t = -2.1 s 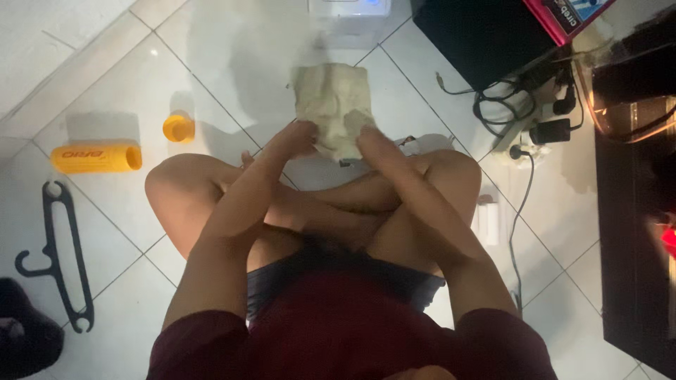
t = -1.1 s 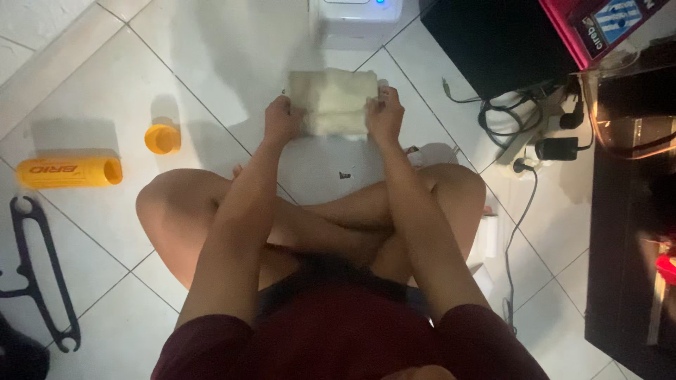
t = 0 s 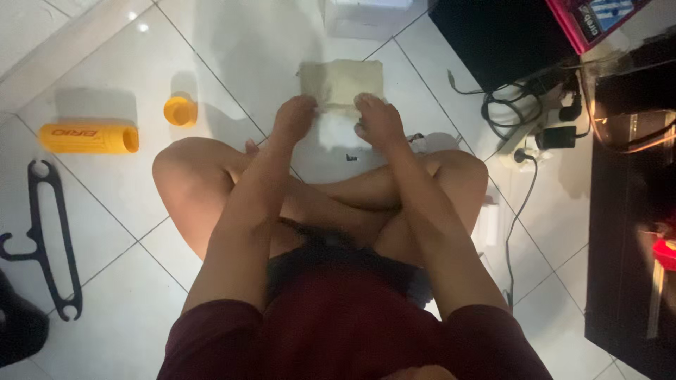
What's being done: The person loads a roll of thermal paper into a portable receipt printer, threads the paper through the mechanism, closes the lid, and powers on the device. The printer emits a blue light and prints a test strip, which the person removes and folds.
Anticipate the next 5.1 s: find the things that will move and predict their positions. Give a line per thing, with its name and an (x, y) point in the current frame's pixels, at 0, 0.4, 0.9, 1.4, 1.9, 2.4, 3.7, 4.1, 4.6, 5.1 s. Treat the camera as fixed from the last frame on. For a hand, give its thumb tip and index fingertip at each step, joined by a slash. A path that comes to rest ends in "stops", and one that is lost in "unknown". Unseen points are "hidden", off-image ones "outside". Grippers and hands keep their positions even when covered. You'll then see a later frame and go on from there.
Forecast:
beige cloth: (340, 87) (342, 102) (340, 101) (333, 98) (330, 90) (242, 87) (314, 87) (320, 99) hidden hidden
yellow plastic tube case: (90, 138) (90, 138) (90, 138) (90, 138) (90, 138) (90, 138) (257, 50) (291, 73) (291, 83) (294, 81)
left hand: (314, 111)/(313, 106) (311, 109)/(306, 106) (320, 128)/(318, 112) (310, 100)/(309, 87) (325, 95)/(315, 90) (241, 85)/(207, 52) (273, 44)/(288, 47) (299, 70)/(311, 79) (298, 76)/(312, 83) (291, 75)/(317, 97)
right hand: (360, 125)/(358, 103) (375, 103)/(372, 101) (353, 111)/(350, 109) (339, 113)/(344, 89) (332, 92)/(336, 93) (236, 81)/(224, 59) (308, 93)/(311, 73) (326, 106)/(322, 85) (320, 106)/(319, 108) (315, 101)/(321, 68)

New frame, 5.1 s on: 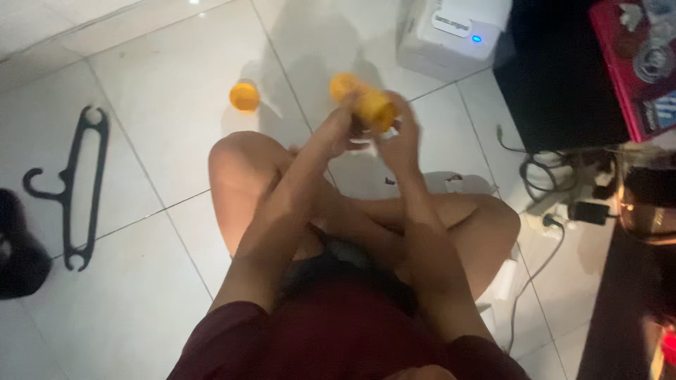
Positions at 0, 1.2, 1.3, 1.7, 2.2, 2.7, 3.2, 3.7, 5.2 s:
yellow plastic tube case: (361, 101) (362, 101) (366, 102) (369, 108) (359, 123) (391, 139) (391, 153) (390, 156) (354, 119)
yellow plastic cap: (244, 96) (381, 124) (391, 126) (414, 143) (417, 144) (432, 144) (423, 162) (420, 165) (373, 103)
left hand: (351, 90)/(369, 114) (367, 139)/(372, 106) (379, 144)/(380, 111) (391, 165)/(411, 113) (349, 146)/(357, 117) (373, 161)/(382, 130) (373, 174)/(382, 142) (375, 178)/(386, 145) (357, 113)/(350, 79)
right hand: (371, 121)/(386, 91) (385, 133)/(389, 119) (377, 138)/(389, 113) (417, 130)/(399, 125) (393, 149)/(402, 132) (392, 139)/(405, 123) (394, 155)/(402, 138) (393, 159)/(402, 143) (398, 183)/(402, 180)

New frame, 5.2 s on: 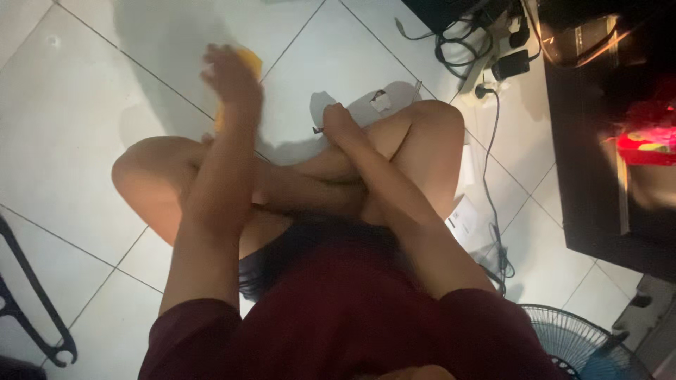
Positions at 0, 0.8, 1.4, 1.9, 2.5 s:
yellow plastic tube case: (240, 87) (243, 101) stops
white and dark wrapper scrap: (380, 100) (385, 101) (378, 84) hidden hidden
left hand: (249, 79)/(219, 46) (354, 118)/(353, 103) (355, 84)/(363, 91) (289, 88)/(290, 80) (280, 104)/(271, 90)
right hand: (327, 130)/(330, 124) (389, 108)/(392, 92) (361, 95)/(367, 93) (303, 113)/(309, 116) (316, 113)/(317, 110)

